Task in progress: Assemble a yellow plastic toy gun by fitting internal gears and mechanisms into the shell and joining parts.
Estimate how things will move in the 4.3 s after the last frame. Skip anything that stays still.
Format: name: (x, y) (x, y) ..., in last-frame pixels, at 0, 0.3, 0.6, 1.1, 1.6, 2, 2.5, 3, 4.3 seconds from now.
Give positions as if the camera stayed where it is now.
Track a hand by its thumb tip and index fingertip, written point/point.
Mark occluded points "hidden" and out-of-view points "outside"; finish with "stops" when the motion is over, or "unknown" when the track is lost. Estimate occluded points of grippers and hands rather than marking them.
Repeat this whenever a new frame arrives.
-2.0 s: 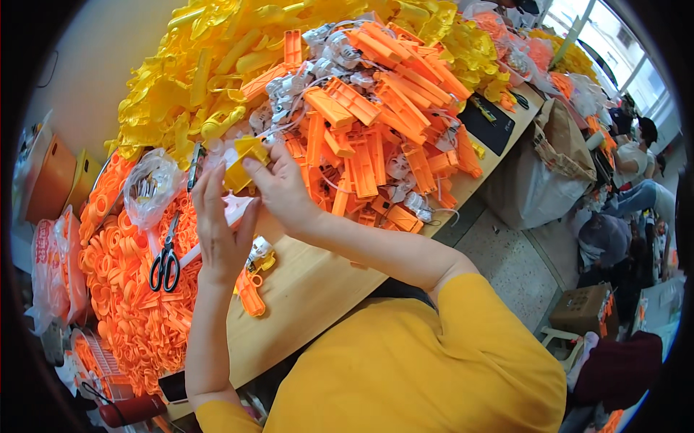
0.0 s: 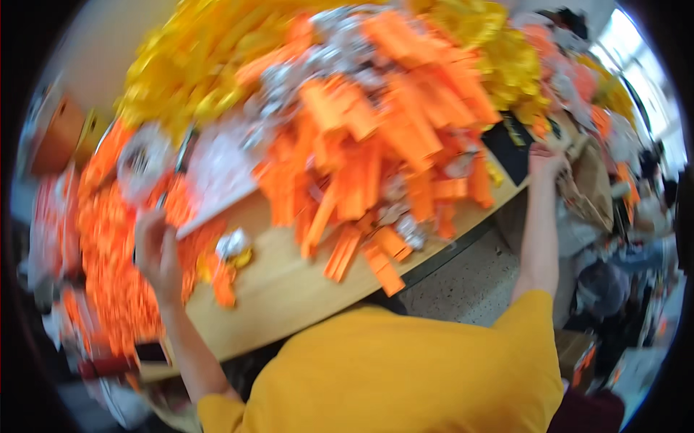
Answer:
yellow toy gun half with orange and white mechanism: (224, 263) (224, 263) (224, 263) (221, 260) (213, 274) (203, 285) (179, 295) stops
translucent white plastic cap: hidden hidden hidden hidden hidden hidden hidden (233, 222) (247, 268)
left hand: (166, 224)/(162, 209) (161, 255)/(152, 242) (201, 273)/(196, 263) (220, 272)/(217, 267) (218, 290)/(209, 284) (207, 299)/(198, 292) (227, 293)/(232, 282) (218, 275)/(214, 267) (239, 274)/(238, 272)
right hand: (564, 148)/(554, 142) (505, 166)/(502, 168) (277, 276)/(264, 265) (269, 248)/(244, 230) (254, 266)/(237, 247) (215, 205)/(214, 191) (219, 188)/(228, 178) (236, 214)/(236, 217) (255, 263)/(249, 252)

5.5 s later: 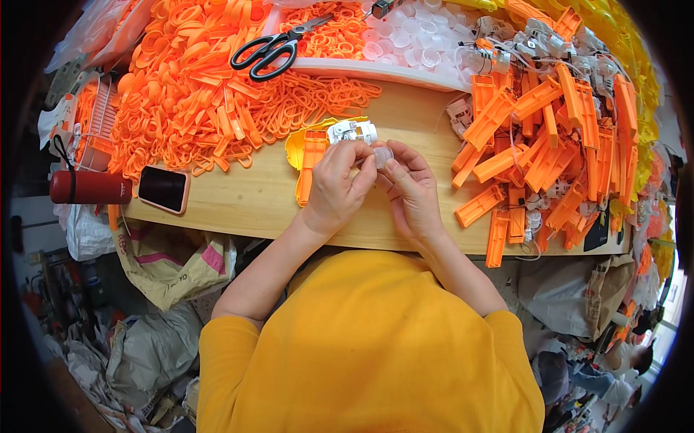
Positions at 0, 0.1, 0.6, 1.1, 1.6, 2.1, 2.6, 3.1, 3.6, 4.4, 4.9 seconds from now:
yellow toy gun half with orange and white mechanism: (329, 141) (329, 141) (329, 141) (329, 141) (329, 141) (329, 141) (323, 134) (329, 128) (332, 130) (339, 144) (346, 142)
translucent white plastic cap: (383, 157) (382, 157) (366, 167) (360, 169) (361, 180) (335, 150) (336, 156) (357, 148) (360, 153) (364, 169) (368, 164)
left hand: (372, 160)/(368, 159) (371, 159)/(367, 157) (361, 169)/(368, 133) (361, 180)/(365, 154) (361, 191)/(366, 167) (340, 166)/(337, 136) (334, 160)/(340, 141) (352, 154)/(353, 143) (351, 157)/(358, 149) (348, 178)/(354, 153) (349, 175)/(351, 160)

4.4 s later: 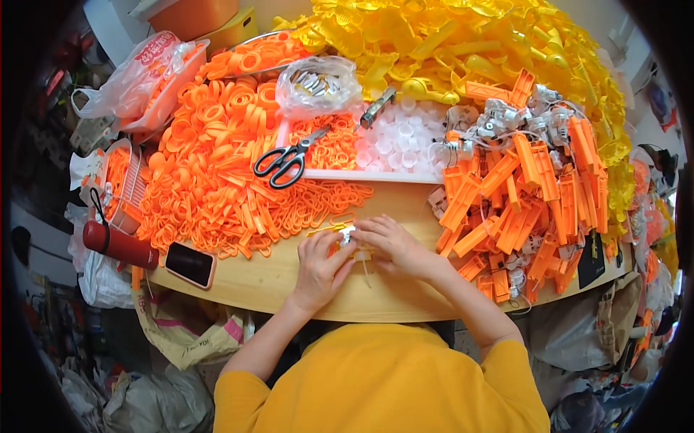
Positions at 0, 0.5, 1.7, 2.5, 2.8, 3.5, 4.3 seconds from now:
yellow toy gun half with orange and white mechanism: (340, 238) (346, 236) (353, 238) (349, 243) (349, 243) (339, 259) (339, 259)
yellow toy gun cover shell: hidden hidden (480, 60) (330, 236) (320, 231) (346, 240) (348, 240)
left hand: (350, 264)/(353, 243) (351, 261)/(351, 249) (356, 265)/(351, 250) (330, 242)/(323, 212) (321, 236)/(310, 207) (343, 255)/(341, 221) (343, 256)/(343, 221)
right hand: (375, 260)/(354, 233) (356, 213)/(346, 194) (509, 48)/(501, 47) (322, 291)/(310, 280) (357, 280)/(349, 263) (386, 248)/(382, 238) (385, 247)/(380, 237)

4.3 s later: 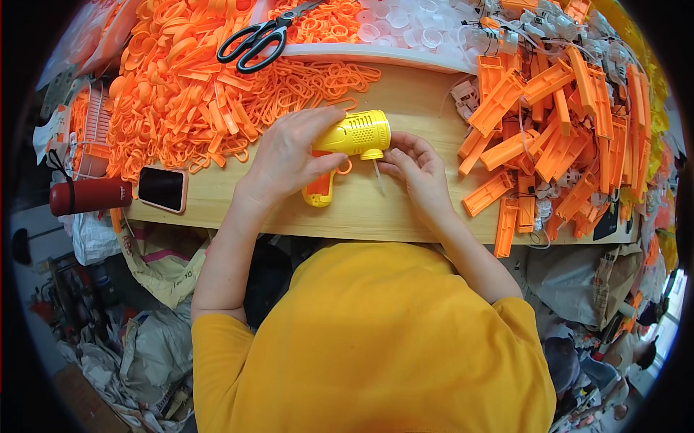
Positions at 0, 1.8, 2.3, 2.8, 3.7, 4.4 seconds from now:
yellow toy gun half with orange and white mechanism: (335, 162) (371, 163) (386, 122) (360, 180) (347, 196) (377, 141)
translucent white plastic cap: hidden hidden hidden (389, 203) (386, 220) hidden
yellow toy gun cover shell: (347, 136) (372, 178) (406, 122) (357, 191) (376, 175) (396, 164)
left hand: (340, 158)/(340, 112) (284, 117)/(344, 132) (355, 167)/(355, 134) (298, 123)/(316, 140) (243, 146)/(305, 116) (347, 159)/(313, 115)
right hand: (395, 147)/(389, 135) (381, 200)/(409, 152) (438, 116)/(411, 118) (392, 156)/(350, 183) (403, 162)/(354, 185) (409, 189)/(381, 144)

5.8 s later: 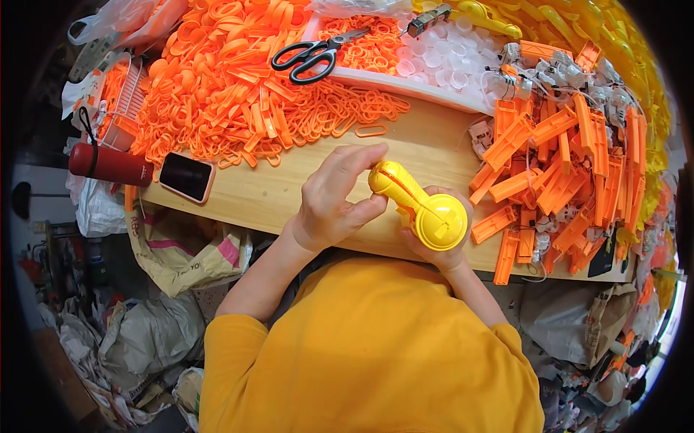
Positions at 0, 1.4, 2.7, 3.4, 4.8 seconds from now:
yellow toy gun half with orange and white mechanism: (424, 200) (442, 210) (419, 208) (405, 182) (402, 200)
yellow toy gun cover shell: (414, 214) (430, 222) (409, 220) (395, 196) (396, 213)
left hand: (375, 187)/(378, 145) (398, 199)/(407, 162) (370, 125)/(386, 166) (377, 116)/(376, 144) (351, 136)/(374, 169)
right hand: (398, 231)/(438, 192) (405, 232)/(453, 195) (389, 233)/(428, 199) (384, 215)/(414, 173) (383, 228)/(418, 180)

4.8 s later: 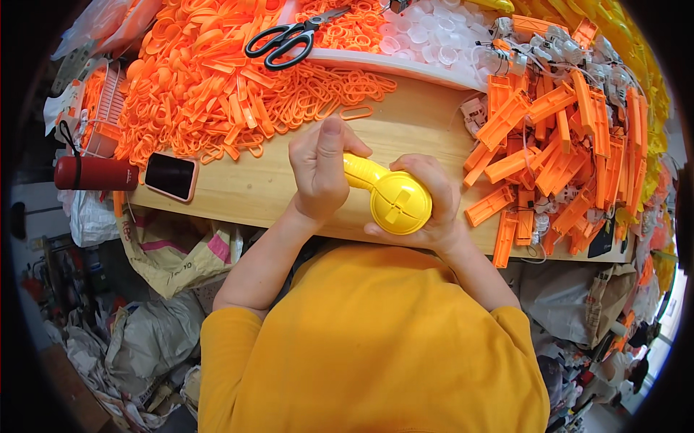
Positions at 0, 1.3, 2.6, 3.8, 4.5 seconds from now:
yellow toy gun half with orange and white mechanism: (390, 186) (351, 156) (402, 170) (389, 199) (393, 183)
yellow toy gun cover shell: (384, 200) (344, 169) (401, 187) (383, 214) (393, 200)
left hand: (329, 121)/(359, 155) (475, 223)/(451, 190) (351, 121)/(372, 152) (325, 143)/(351, 173) (347, 132)/(354, 165)
right hand: (372, 216)/(406, 165) (388, 205)/(406, 167) (387, 210)/(408, 153) (369, 222)/(396, 176) (379, 219)/(405, 160)

